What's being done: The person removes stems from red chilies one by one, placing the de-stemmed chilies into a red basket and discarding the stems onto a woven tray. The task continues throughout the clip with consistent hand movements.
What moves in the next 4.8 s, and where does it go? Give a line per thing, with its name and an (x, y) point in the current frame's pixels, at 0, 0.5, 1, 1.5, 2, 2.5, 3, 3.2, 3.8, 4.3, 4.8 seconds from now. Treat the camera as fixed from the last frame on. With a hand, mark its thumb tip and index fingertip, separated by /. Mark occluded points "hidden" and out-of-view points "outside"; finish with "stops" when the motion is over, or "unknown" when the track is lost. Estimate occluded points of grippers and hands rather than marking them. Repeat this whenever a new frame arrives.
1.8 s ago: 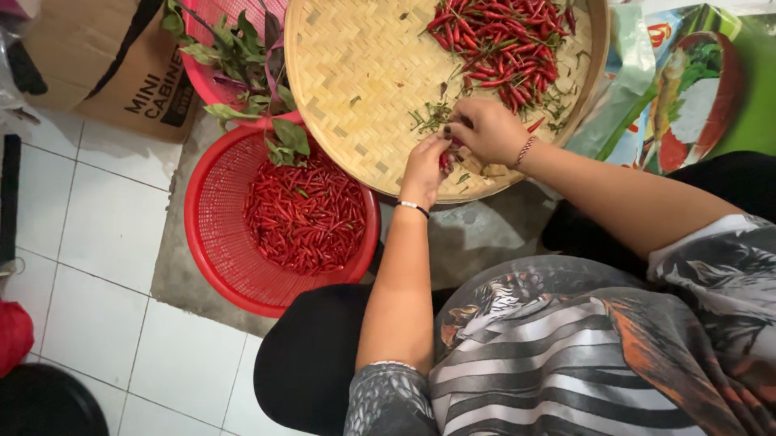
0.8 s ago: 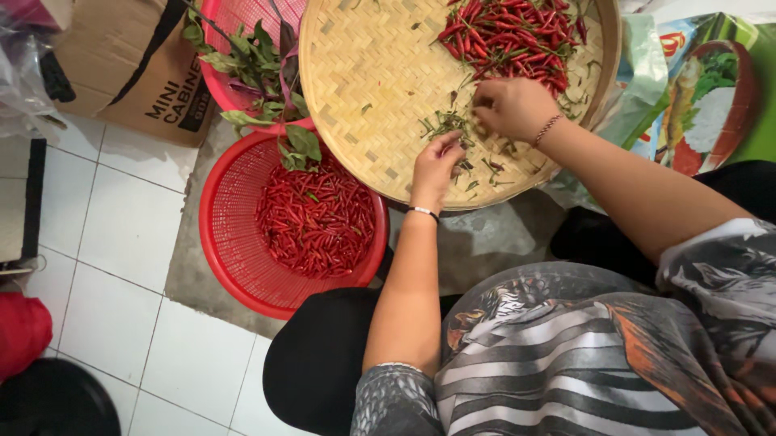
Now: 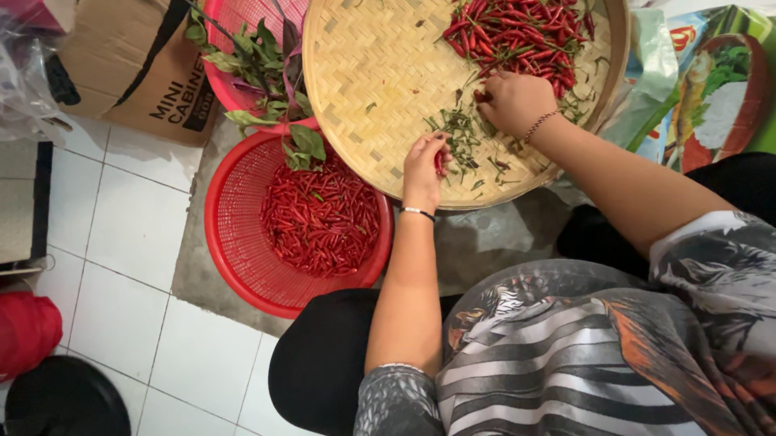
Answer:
handful of red chilies: (439, 161) (429, 159) (420, 158) (420, 159) (421, 160) (420, 150) (419, 139) (428, 152) hidden hidden hidden
red chili: hidden hidden hidden hidden hidden (445, 121) (459, 133) (459, 133) hidden hidden hidden
red chili: hidden hidden hidden hidden hidden hidden hidden hidden hidden (459, 112) (431, 128)
left hand: (439, 138)/(444, 136) (442, 133)/(442, 126) (411, 134)/(421, 130) (430, 130)/(433, 132) (412, 142)/(417, 135) (443, 134)/(443, 124) (411, 121)/(419, 122) (422, 132)/(430, 120) (430, 131)/(435, 129) (314, 183)/(279, 205) (423, 131)/(421, 126)
right hand: (481, 106)/(491, 94) (457, 136)/(461, 125) (498, 85)/(500, 71) (446, 139)/(446, 129) (497, 92)/(504, 89) (463, 121)/(464, 116) (461, 107)/(455, 107) (463, 98)/(459, 94) (470, 110)/(481, 113) (470, 116)/(473, 111) (442, 130)/(448, 126)

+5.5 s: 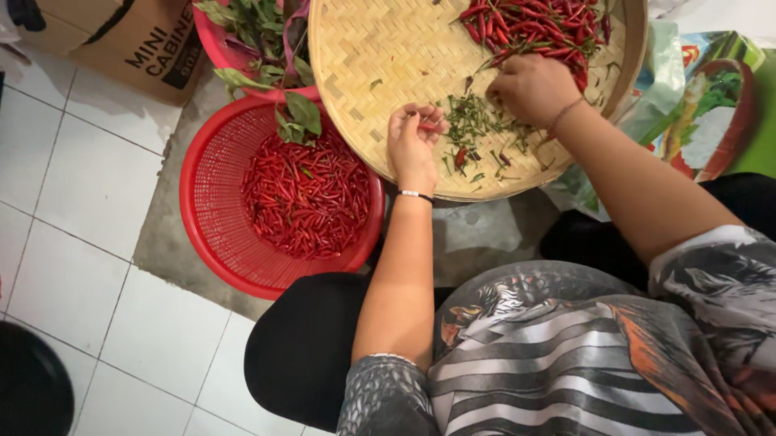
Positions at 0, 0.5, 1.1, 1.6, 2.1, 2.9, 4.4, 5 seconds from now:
handful of red chilies: hidden hidden (450, 127) (454, 124) (458, 122) hidden hidden (479, 108)
left hand: (415, 112)/(416, 106) (476, 117)/(475, 114) (474, 124)/(468, 118) (468, 110)/(471, 112) (478, 117)/(477, 108) (449, 98)/(454, 100) (475, 112)/(477, 108) (471, 102)/(475, 99)
right hand: (504, 95)/(497, 93) (481, 106)/(487, 99) (499, 97)/(504, 91) (529, 96)/(519, 84) (506, 95)/(503, 87) (486, 110)/(475, 110) (550, 110)/(555, 100) (518, 107)/(532, 104)

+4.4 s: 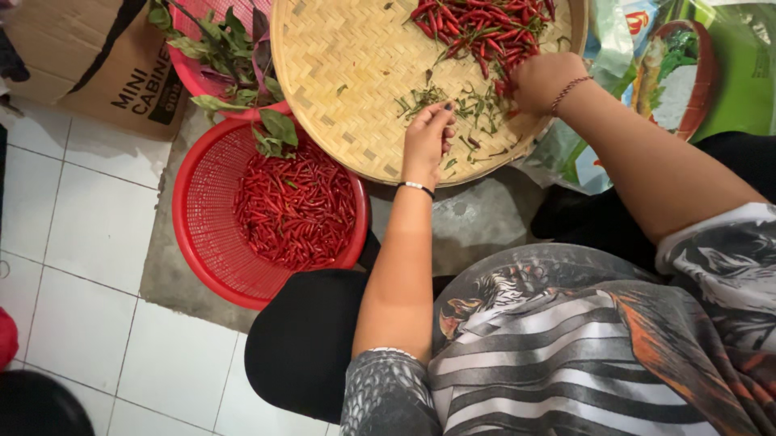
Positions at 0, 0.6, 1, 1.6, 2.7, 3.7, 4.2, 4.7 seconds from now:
handful of red chilies: hidden (451, 104) (445, 128) (447, 133) (435, 135) hidden hidden hidden
red chili: hidden hidden (490, 89) (453, 105) hidden hidden hidden hidden
left hand: (448, 108)/(451, 103) (443, 99)/(447, 95) (443, 108)/(446, 101) (442, 103)/(446, 102) (427, 106)/(435, 107) (339, 120)/(344, 119) (287, 140)/(249, 143) (446, 102)/(436, 82)
right hand: (523, 97)/(528, 87) (490, 98)/(504, 93) (506, 89)/(512, 87) (467, 106)/(468, 97) (518, 126)/(509, 116) (469, 87)/(471, 82) (493, 75)/(487, 60) (459, 94)/(462, 89)

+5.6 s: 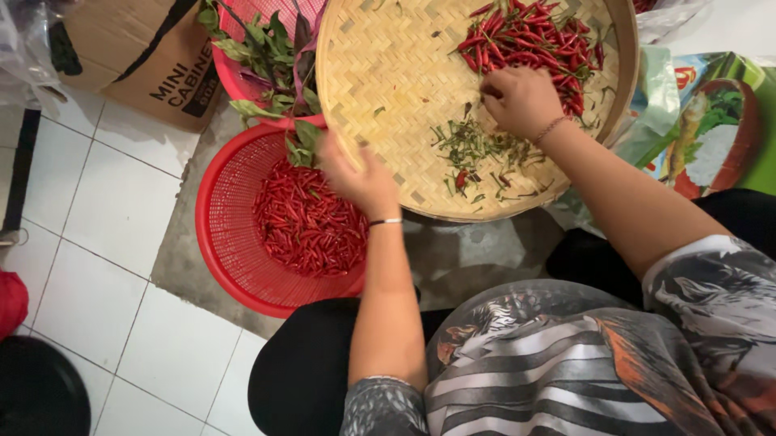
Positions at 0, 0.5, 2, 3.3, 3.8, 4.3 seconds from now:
left hand: (363, 144)/(335, 130) (454, 145)/(456, 136) (460, 134)/(463, 126) (439, 144)/(446, 136) stops
right hand: (490, 98)/(489, 89) (462, 133)/(461, 126) (484, 134)/(475, 132) (494, 124)/(488, 121) (465, 142)/(464, 134) (485, 117)/(483, 114)

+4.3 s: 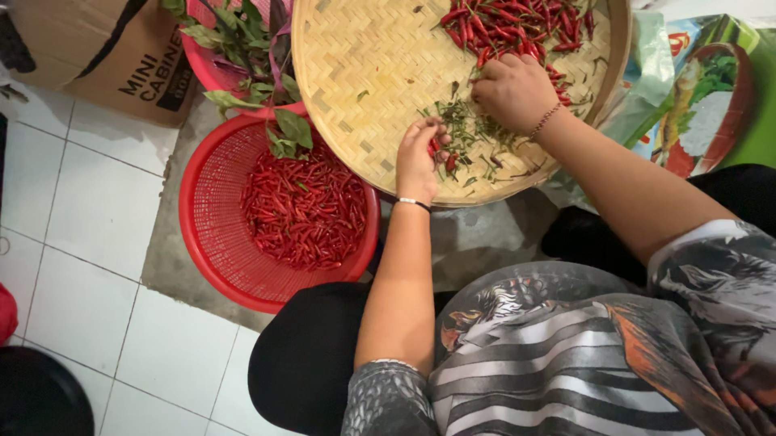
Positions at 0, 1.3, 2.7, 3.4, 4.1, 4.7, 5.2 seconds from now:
handful of red chilies: (433, 147) hidden hidden (433, 141) (425, 139) (421, 136) (418, 133)
left hand: (432, 128)/(437, 123) (452, 126)/(456, 118) (452, 123)/(453, 115) (427, 122)/(434, 121) (416, 118)/(425, 119) (455, 118)/(456, 123) (408, 109)/(415, 112)
right hand: (480, 98)/(478, 95) (485, 99)/(480, 92) (481, 109)/(487, 103) (497, 95)/(500, 90) (478, 124)/(476, 123) (472, 128)/(474, 123) (515, 145)/(529, 131)

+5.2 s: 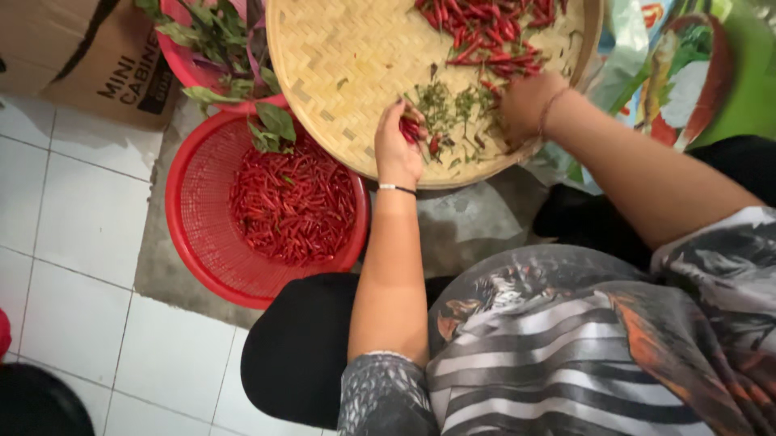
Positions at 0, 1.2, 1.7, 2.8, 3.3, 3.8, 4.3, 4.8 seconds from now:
red chili: hidden hidden hidden hidden hidden (444, 107) (409, 124) hidden
left hand: (399, 104)/(406, 107) (305, 152)/(310, 157) (322, 130)/(268, 135) (418, 112)/(420, 108) (445, 111)/(447, 97) (436, 109)/(436, 101) (405, 111)/(407, 102) (445, 105)/(447, 100)
right hand: (508, 138)/(521, 123) (481, 86)/(474, 85) (480, 76)/(480, 62) (504, 74)/(504, 61) (457, 101)/(456, 88) (453, 109)/(461, 101) (469, 96)/(472, 95) (458, 108)/(464, 100)

